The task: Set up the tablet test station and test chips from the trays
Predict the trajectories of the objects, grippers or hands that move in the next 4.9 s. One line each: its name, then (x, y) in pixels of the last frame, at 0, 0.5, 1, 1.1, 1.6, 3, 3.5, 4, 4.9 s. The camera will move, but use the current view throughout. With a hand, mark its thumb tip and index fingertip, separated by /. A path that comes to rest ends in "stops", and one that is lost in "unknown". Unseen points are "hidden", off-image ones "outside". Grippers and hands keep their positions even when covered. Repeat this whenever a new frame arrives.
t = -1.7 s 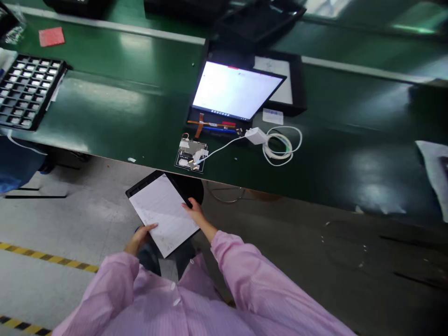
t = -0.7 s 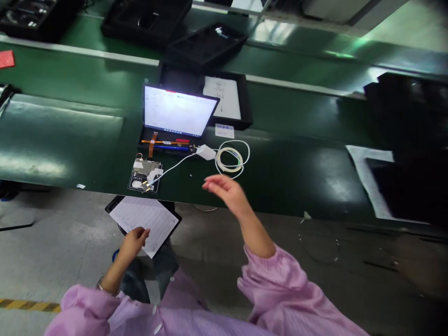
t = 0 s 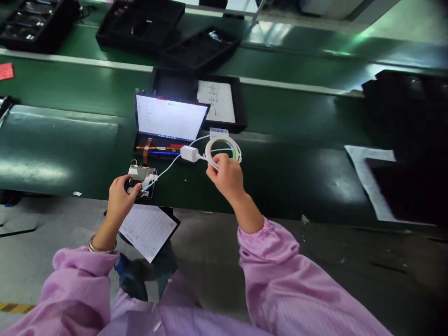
test circuit board with ribbon cable: (142, 180) (142, 179) (142, 176) (142, 176) (142, 176) (145, 186) (156, 159) (168, 156) (168, 156)
white charger, cable and tape roll bundle: (220, 151) (175, 142) (163, 152) (155, 157) (129, 180) hidden hidden (74, 216) (116, 150)
left hand: (140, 185)/(133, 177) (147, 187)/(134, 173) (162, 175)/(131, 155) (155, 172)/(127, 156) (122, 185)/(132, 188) unknown
right hand: (211, 164)/(212, 162) (174, 153)/(171, 151) (166, 157)/(170, 155) (160, 164)/(164, 161) (130, 216)/(125, 200) (158, 194)/(148, 185) (168, 168)/(158, 160) (177, 165)/(169, 158) (192, 147)/(195, 148)

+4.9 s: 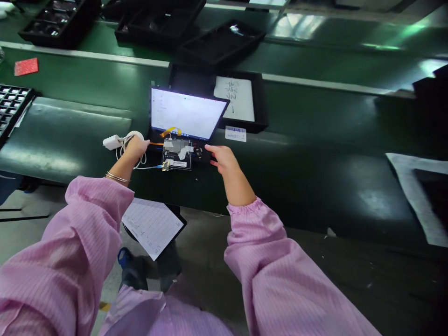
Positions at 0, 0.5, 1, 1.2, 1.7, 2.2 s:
tablet in black stand case: (186, 120) (181, 119) (107, 163) (93, 218) (135, 223) (151, 215)
test circuit board with ribbon cable: (178, 154) (173, 156) (119, 224) (98, 270) (142, 249) (158, 233)
white charger, cable and tape roll bundle: (126, 145) (117, 146) (37, 219) (25, 264) (103, 250) (123, 235)
left hand: (150, 142)/(145, 143) (138, 146)/(135, 148) (58, 215)/(53, 220) (44, 263)/(40, 267) (112, 248)/(111, 246) (132, 235)/(131, 235)
right hand: (205, 146)/(208, 146) (201, 149)/(203, 145) (158, 198)/(165, 186) (138, 239)/(146, 224) (163, 232)/(167, 224) (173, 220)/(174, 212)

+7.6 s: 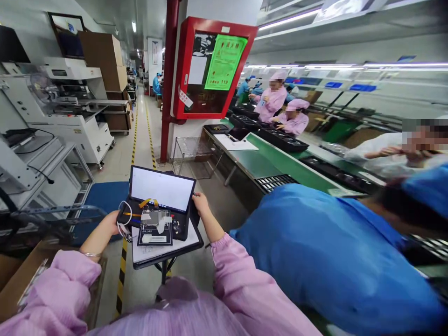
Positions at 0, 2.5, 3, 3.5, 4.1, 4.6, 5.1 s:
black clipboard with paper: (168, 245) (160, 108) (163, 102) (166, 100) (174, 107) (174, 111) (174, 111)
tablet in black stand case: (162, 196) (160, 97) (163, 93) (169, 95) (173, 106) (173, 110) (174, 110)
test circuit board with ribbon cable: (155, 228) (158, 101) (161, 96) (166, 98) (171, 108) (170, 112) (171, 112)
white charger, cable and tape roll bundle: hidden hidden hidden (161, 100) (167, 109) (167, 112) (167, 113)
black round stool: (166, 265) (159, 110) (162, 104) (172, 102) (177, 110) (177, 114) (178, 114)
right hand: (189, 196)/(192, 196) (169, 102)/(170, 102) (171, 98)/(172, 99) (175, 101)/(176, 102) (178, 111)/(179, 112) (178, 115)/(179, 116) (188, 117)/(188, 118)

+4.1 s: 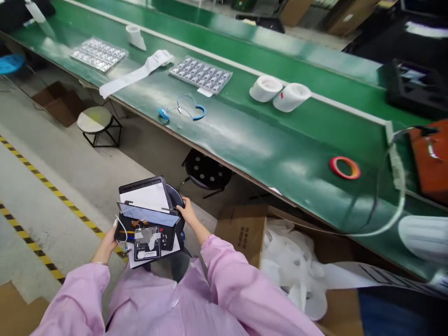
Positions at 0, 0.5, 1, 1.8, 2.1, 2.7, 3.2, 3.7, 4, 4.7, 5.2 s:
black clipboard with paper: (148, 210) (146, 200) (149, 200) (149, 200) (149, 200) (150, 201) (176, 186) (181, 183) (177, 199) stops
tablet in black stand case: (148, 221) (148, 211) (152, 211) (152, 211) (152, 211) (151, 209) (179, 189) (185, 185) (187, 183) (187, 179) (176, 171)
test circuit board with ribbon cable: (148, 243) (144, 230) (149, 230) (149, 230) (149, 230) (148, 227) (171, 207) (178, 201) (178, 199) (178, 198) (170, 199)
white charger, cable and tape roll bundle: (119, 231) (123, 217) (124, 219) (105, 244) (113, 235) (122, 218) (146, 193) (150, 189) (151, 185) (152, 183) (133, 186)
black round stool: (173, 205) (167, 201) (171, 198) (171, 198) (171, 198) (172, 200) (196, 184) (202, 184) (203, 177) stops
black stool with perforated seat: (208, 170) (208, 170) (203, 167) (139, 113) stops
left hand: (121, 221)/(125, 220) (126, 211)/(129, 210) (125, 214)/(127, 211) (101, 244)/(103, 238) (110, 233)/(113, 228) (126, 214)/(128, 211) (151, 189)/(151, 191) (154, 186)/(152, 184) (159, 187)/(156, 183) (160, 184)/(158, 186) (141, 186)/(138, 194)
right hand: (177, 206)/(180, 198) (173, 201)/(178, 200) (210, 180)/(209, 181) (157, 146)/(156, 144) (151, 155)/(152, 155) (172, 186)/(173, 190) unknown

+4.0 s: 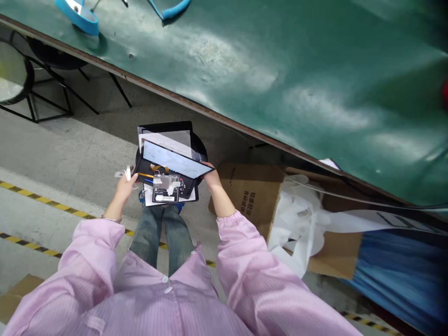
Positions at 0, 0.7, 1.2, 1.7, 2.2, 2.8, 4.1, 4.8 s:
tablet in black stand case: (173, 165) (171, 162) (144, 174) hidden outside (337, 23) outside outside
test circuit board with ribbon cable: (167, 188) (165, 190) (146, 221) hidden (398, 45) (319, 79) (310, 37) outside
white charger, cable and tape roll bundle: (127, 175) (124, 176) (85, 205) (38, 155) (234, 49) (185, 39) hidden hidden
left hand: (138, 175)/(134, 169) (135, 176)/(135, 176) (93, 206)/(98, 212) (20, 146)/(80, 182) outside/(260, 35) outside unknown
right hand: (201, 165)/(198, 164) (198, 165)/(199, 160) (188, 173)/(187, 164) (422, 22)/(370, 27) outside (402, 13)/(395, 16) (383, 31)/(343, 51) unknown

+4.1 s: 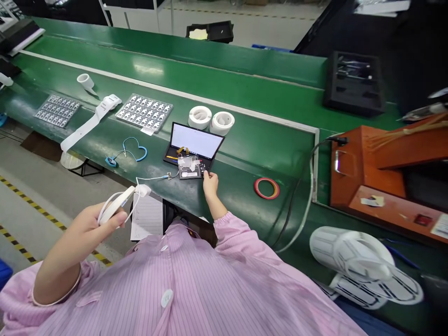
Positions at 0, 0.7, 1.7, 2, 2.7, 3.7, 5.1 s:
black clipboard with paper: (148, 217) (148, 217) (148, 217) (148, 217) (152, 211) (148, 219) (138, 212)
test circuit board with ribbon cable: (190, 167) (182, 160) stops
white charger, cable and tape roll bundle: (119, 204) (166, 223) (211, 184) stops
left hand: (125, 217)/(118, 227) (168, 231)/(166, 232) (117, 202)/(117, 200) (113, 218)/(113, 218) (137, 216)/(135, 215) (136, 223)/(135, 223) (120, 210)/(121, 204)
right hand: (206, 171)/(207, 170) (160, 237)/(153, 220) (214, 188)/(219, 178) (213, 201)/(233, 183) (165, 213)/(169, 215) (161, 215)/(164, 216) (157, 211)/(162, 207)

